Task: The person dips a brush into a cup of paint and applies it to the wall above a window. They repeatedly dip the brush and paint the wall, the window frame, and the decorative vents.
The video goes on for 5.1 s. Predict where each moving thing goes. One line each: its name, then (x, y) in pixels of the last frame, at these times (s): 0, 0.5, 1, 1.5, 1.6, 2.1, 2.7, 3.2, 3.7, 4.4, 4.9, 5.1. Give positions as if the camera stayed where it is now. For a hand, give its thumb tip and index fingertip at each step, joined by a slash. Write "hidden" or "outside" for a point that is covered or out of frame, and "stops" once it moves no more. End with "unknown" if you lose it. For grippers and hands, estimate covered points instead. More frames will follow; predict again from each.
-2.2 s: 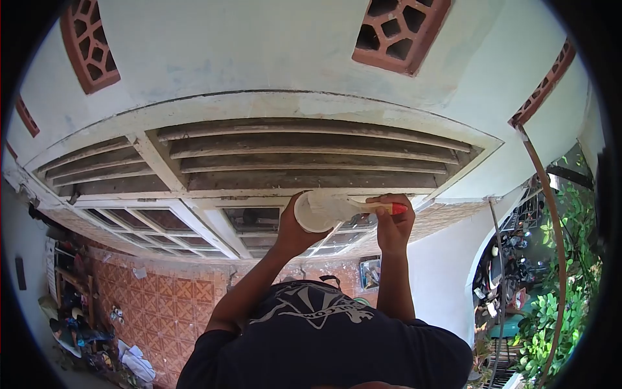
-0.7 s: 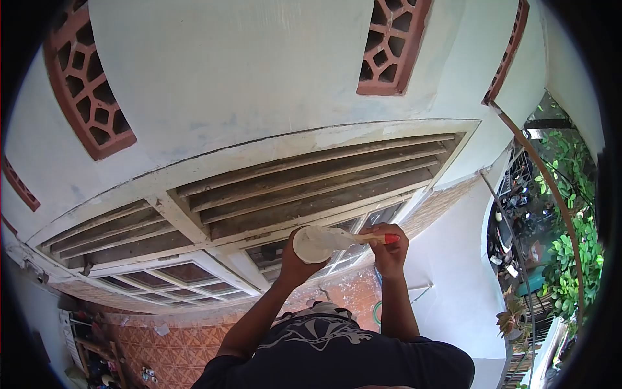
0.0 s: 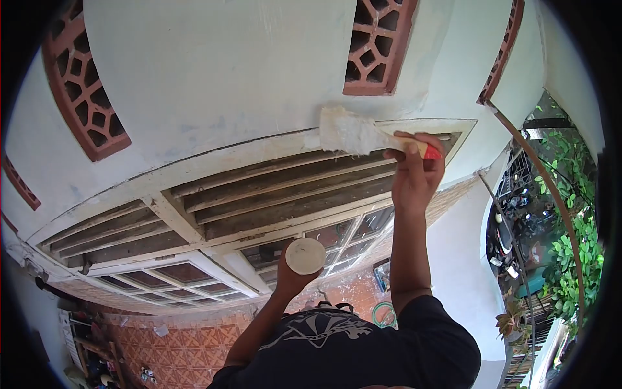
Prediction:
white paint cup: (305, 256) (309, 262) (312, 264) (322, 261) (325, 259) (334, 255) (338, 257) (324, 260) (319, 263) stops
paintbrush with red-tipped handle: (381, 139) (441, 136) (356, 147) (469, 133) (457, 128) (423, 128) (434, 136) (366, 122) (352, 167) (347, 150) (367, 109) (353, 155)
left hand: (323, 270)/(301, 243) (328, 274)/(304, 249) (331, 276)/(310, 252) (340, 272)/(320, 249) (343, 272)/(323, 248) (350, 268)/(330, 243) (354, 267)/(332, 245) (342, 269)/(320, 248) (336, 272)/(313, 249) stops
right hand: (415, 143)/(420, 132) (454, 149)/(462, 144) (366, 166)/(379, 155) (476, 144)/(484, 141) (462, 140)/(469, 136) (439, 142)/(446, 135) (437, 148)/(446, 145) (385, 143)/(379, 132) (363, 185)/(362, 187) (356, 172)/(358, 177) (377, 136)/(384, 135) (364, 176)/(367, 183)

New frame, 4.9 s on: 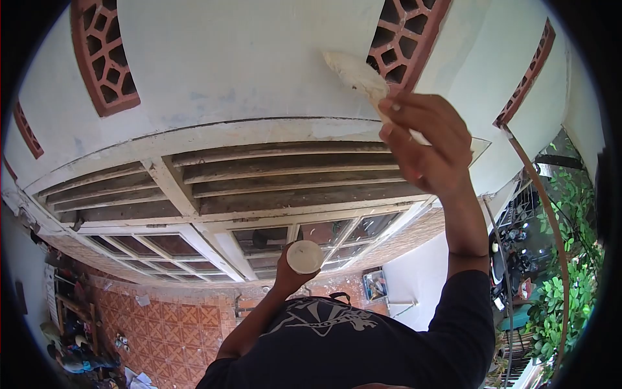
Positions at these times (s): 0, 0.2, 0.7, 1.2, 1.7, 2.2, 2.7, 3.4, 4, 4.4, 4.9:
white paint cup: (304, 257) (305, 258) (312, 257) (319, 257) (324, 256) (327, 255) (330, 255) stops
paintbrush with red-tipped handle: (380, 99) (359, 147) (399, 126) (402, 136) (398, 159) (403, 162) (433, 136) (431, 155) (442, 151) (474, 116) (457, 157)
left hand: (320, 270)/(303, 244) (320, 270)/(302, 243) (328, 270)/(311, 245) (334, 269)/(317, 245) (340, 267)/(323, 243) (343, 266)/(324, 243) (347, 266)/(328, 242) (348, 266)/(330, 242) stops
right hand: (386, 130)/(393, 128) (367, 171)/(368, 177) (403, 153)/(409, 152) (404, 160)/(411, 160) (400, 181)/(405, 181) (406, 182)/(409, 185) (433, 159)/(441, 164) (432, 173)/(436, 176) (442, 173)/(447, 172) (478, 138)/(485, 133) (462, 176)/(463, 171)

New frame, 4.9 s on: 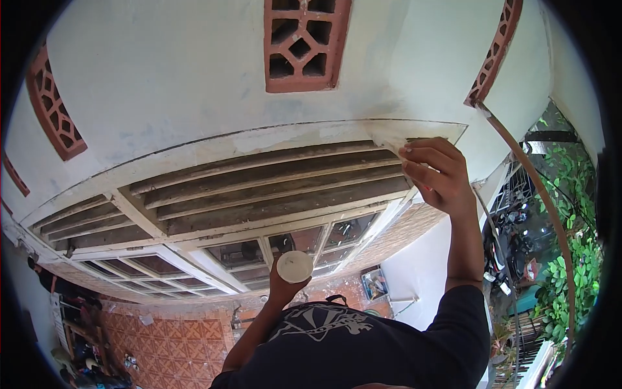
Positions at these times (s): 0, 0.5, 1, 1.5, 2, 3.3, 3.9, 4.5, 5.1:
white paint cup: (294, 266) (296, 268) (296, 267) (296, 267) (302, 269) (294, 248) (292, 243) (289, 239) (288, 237)
paintbrush with red-tipped handle: (400, 150) (425, 103) (410, 142) (447, 90) (416, 152) (361, 224) (351, 223) (348, 220) (341, 219)
left hand: (312, 279)/(293, 256) (314, 279)/(294, 257) (313, 280)/(294, 256) (313, 280)/(293, 257) (317, 282)/(300, 259) (315, 261)/(286, 230) (310, 253)/(283, 228) (305, 250)/(280, 225) (307, 248)/(280, 222)
right hand: (411, 173)/(410, 166) (426, 131)/(430, 127) (423, 161)/(422, 152) (452, 114)/(460, 107) (427, 174)/(431, 172) (387, 228)/(393, 216) (375, 226)/(382, 216) (372, 221)/(377, 211) (363, 224)/(371, 215)

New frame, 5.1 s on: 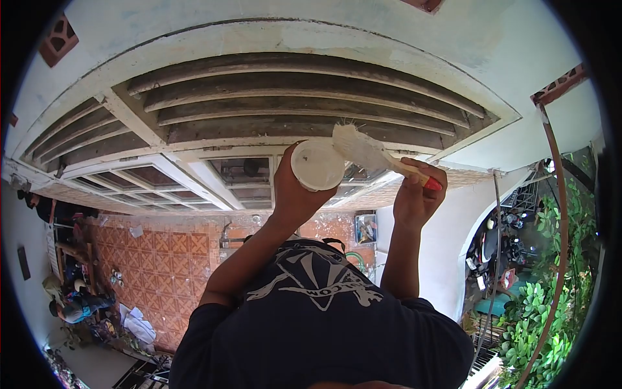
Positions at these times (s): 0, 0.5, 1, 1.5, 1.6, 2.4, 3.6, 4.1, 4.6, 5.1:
white paint cup: (317, 164) (314, 163) (316, 161) (309, 159) (308, 160) (327, 186) (347, 171) (331, 171) (298, 172) (276, 169)
paintbrush with red-tipped handle: (389, 160) (385, 159) (381, 157) (394, 152) (400, 152) (349, 177) (398, 169) (373, 166) (348, 154) (338, 154)
left hand: (336, 182)/(312, 144) (337, 181)/(309, 142) (335, 177)/(310, 140) (328, 175)/(302, 141) (326, 175)/(302, 142) (345, 200)/(332, 165) (364, 195)/(349, 152) (344, 195)/(324, 154) (314, 192)/(288, 154) (296, 188)/(273, 147)
right hand: (413, 175)/(424, 167) (405, 170)/(416, 163) (404, 166)/(414, 159) (422, 161)/(426, 153) (427, 162)/(430, 154) (350, 177)/(351, 168) (421, 169)/(424, 164) (404, 165)/(405, 153) (372, 151)/(372, 140) (369, 149)/(372, 141)

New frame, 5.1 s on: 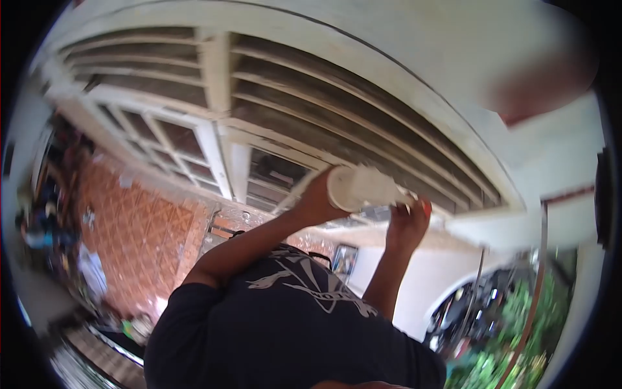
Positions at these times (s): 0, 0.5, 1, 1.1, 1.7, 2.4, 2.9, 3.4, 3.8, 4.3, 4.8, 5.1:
white paint cup: (345, 189) (354, 197) (344, 209) (345, 208) (352, 209) (361, 217) (359, 222) (361, 225) (359, 223) (364, 229) (360, 227) (359, 226)
paintbrush with red-tipped handle: (394, 195) (502, 209) hidden hidden hidden hidden hidden hidden hidden hidden hidden hidden
left hand: (356, 211)/(350, 170) (358, 219)/(359, 181) (346, 233)/(351, 200) (348, 232)/(352, 199) (357, 231)/(356, 201) (366, 239)/(364, 211) (364, 242)/(363, 216) (365, 246)/(365, 219) (364, 244)/(362, 218) (369, 250)/(369, 223) (365, 247)/(364, 220) (364, 247)/(363, 219)
right hand: (420, 201)/(422, 195) (519, 228)/(525, 222) unknown

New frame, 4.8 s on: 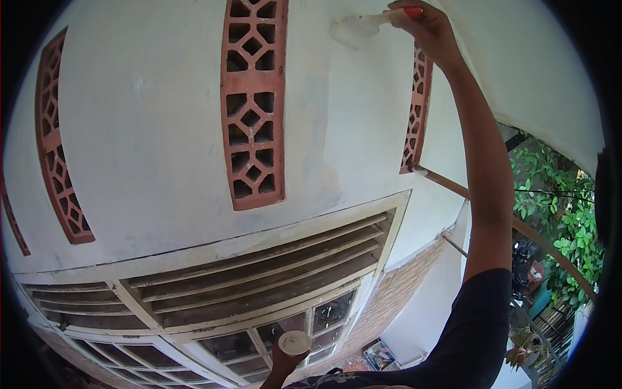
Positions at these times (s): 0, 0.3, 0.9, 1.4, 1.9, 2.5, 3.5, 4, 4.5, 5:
paintbrush with red-tipped handle: (379, 19) (378, 23) (375, 120) (369, 128) (363, 136) (372, 108) (360, 196) (386, 110) (357, 225) (365, 197)
right hand: (394, 17)/(390, 12) (395, 28)/(389, 19) (393, 121)/(388, 110) (394, 29)/(392, 22) (382, 143)/(378, 134) (388, 108)/(386, 98) (376, 199)/(373, 192) (401, 122)/(401, 111) (371, 240)/(366, 231) (380, 204)/(379, 196)

